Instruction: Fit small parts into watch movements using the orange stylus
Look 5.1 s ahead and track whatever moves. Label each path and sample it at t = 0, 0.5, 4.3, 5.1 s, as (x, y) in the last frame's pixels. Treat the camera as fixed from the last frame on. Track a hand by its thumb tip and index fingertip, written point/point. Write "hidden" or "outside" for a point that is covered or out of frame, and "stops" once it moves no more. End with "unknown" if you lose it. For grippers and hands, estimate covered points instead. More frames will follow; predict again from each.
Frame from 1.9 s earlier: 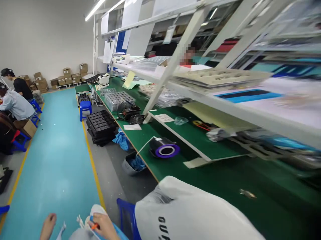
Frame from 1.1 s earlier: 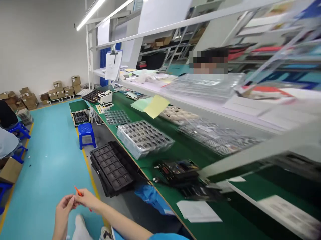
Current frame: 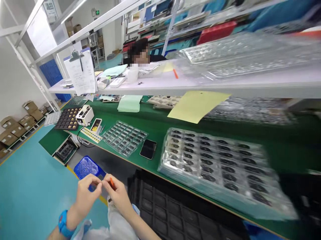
orange stylus: (112, 183) (99, 141) (105, 127) (101, 113)
left hand: (99, 183)/(102, 188) (91, 142)/(92, 144) unknown
right hand: (101, 180)/(107, 189) (93, 139)/(97, 147) (103, 124)/(102, 127) (99, 112)/(100, 114)

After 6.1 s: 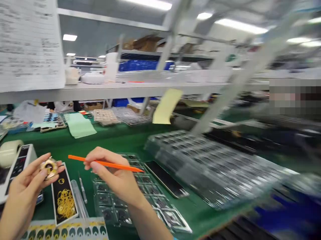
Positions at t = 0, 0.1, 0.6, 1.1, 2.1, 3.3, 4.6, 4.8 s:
orange stylus: (106, 164) (110, 168) (91, 189) (77, 202) (83, 182) (79, 175) (134, 171) (134, 171)
rose-gold watch case with movement: hidden (52, 168) (43, 173) (47, 169) (54, 169) (66, 175) (40, 160) (45, 161)
right hand: (91, 163)/(86, 167) (90, 165)/(85, 170) (74, 183)/(65, 189) (70, 194)/(56, 197) (72, 173)/(60, 175) (68, 172)/(68, 177) (133, 174)/(134, 171) (131, 176)/(131, 173)

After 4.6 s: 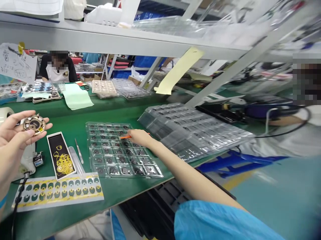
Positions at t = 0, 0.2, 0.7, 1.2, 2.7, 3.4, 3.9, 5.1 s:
orange stylus: (126, 137) (126, 137) (108, 128) (87, 134) (85, 129) (79, 130) (85, 145) (84, 150)
rose-gold watch case with movement: (34, 125) (40, 126) (66, 139) (52, 132) (65, 135) (66, 135) (58, 136) (63, 144)
round metal watch back: hidden hidden (103, 130) (60, 137) (67, 136) (66, 133) (58, 133) (63, 142)
left hand: (38, 128)/(36, 112) (44, 127)/(41, 115) (73, 143)/(74, 137) (60, 134)/(59, 143) (71, 139)/(70, 127) (66, 136)/(68, 136) (69, 135)/(61, 136) (65, 146)/(68, 137)
right hand: (125, 139)/(126, 137) (123, 140)/(124, 138) (96, 132)/(101, 134) (72, 131)/(71, 135) (71, 131)/(73, 137) (69, 131)/(71, 138) (70, 138)/(65, 137) (69, 142)/(65, 141)

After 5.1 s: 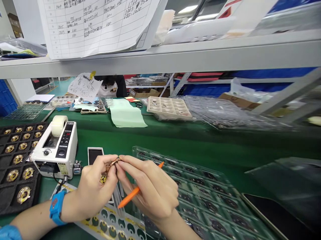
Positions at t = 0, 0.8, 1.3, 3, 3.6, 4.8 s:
orange stylus: (141, 185) (157, 179) (137, 182) (142, 170) (151, 171) (151, 172)
rose-gold watch case with movement: (112, 164) (110, 162) (106, 165) (139, 155) (134, 167) (131, 174)
round metal watch back: (112, 162) hidden hidden (138, 152) (133, 165) (131, 173)
piece of clear tape: hidden hidden hidden (51, 170) (119, 166) (128, 171)
left hand: (114, 167)/(118, 159) (118, 158)/(107, 159) (114, 169)/(106, 166) (50, 168)/(49, 177) (127, 174)/(115, 188) (127, 171)/(118, 184)
right hand: (120, 165)/(117, 164) (131, 156)/(128, 156) (116, 162)/(127, 181) (141, 152)/(150, 166) (142, 165)/(140, 178) (138, 174)/(141, 189)

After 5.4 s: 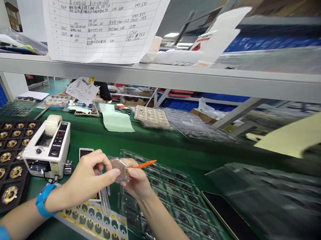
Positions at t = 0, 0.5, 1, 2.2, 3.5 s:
orange stylus: (135, 169) (136, 169) (135, 167) (140, 171) (121, 167)
rose-gold watch case with movement: (118, 170) (118, 168) (116, 168) (121, 162) (109, 162)
round metal watch back: (118, 169) (118, 168) (115, 166) (121, 161) (109, 161)
piece of clear tape: (117, 167) (116, 166) (115, 166) (121, 160) (108, 161)
left hand: (117, 171)/(107, 177) (115, 169)/(105, 176) (118, 174)/(103, 175) (106, 154)/(103, 157) (114, 200)/(101, 145)
right hand: (125, 169)/(127, 184) (126, 168)/(125, 183) (122, 166)/(125, 180) (129, 168)/(125, 180) (111, 154)/(115, 168)

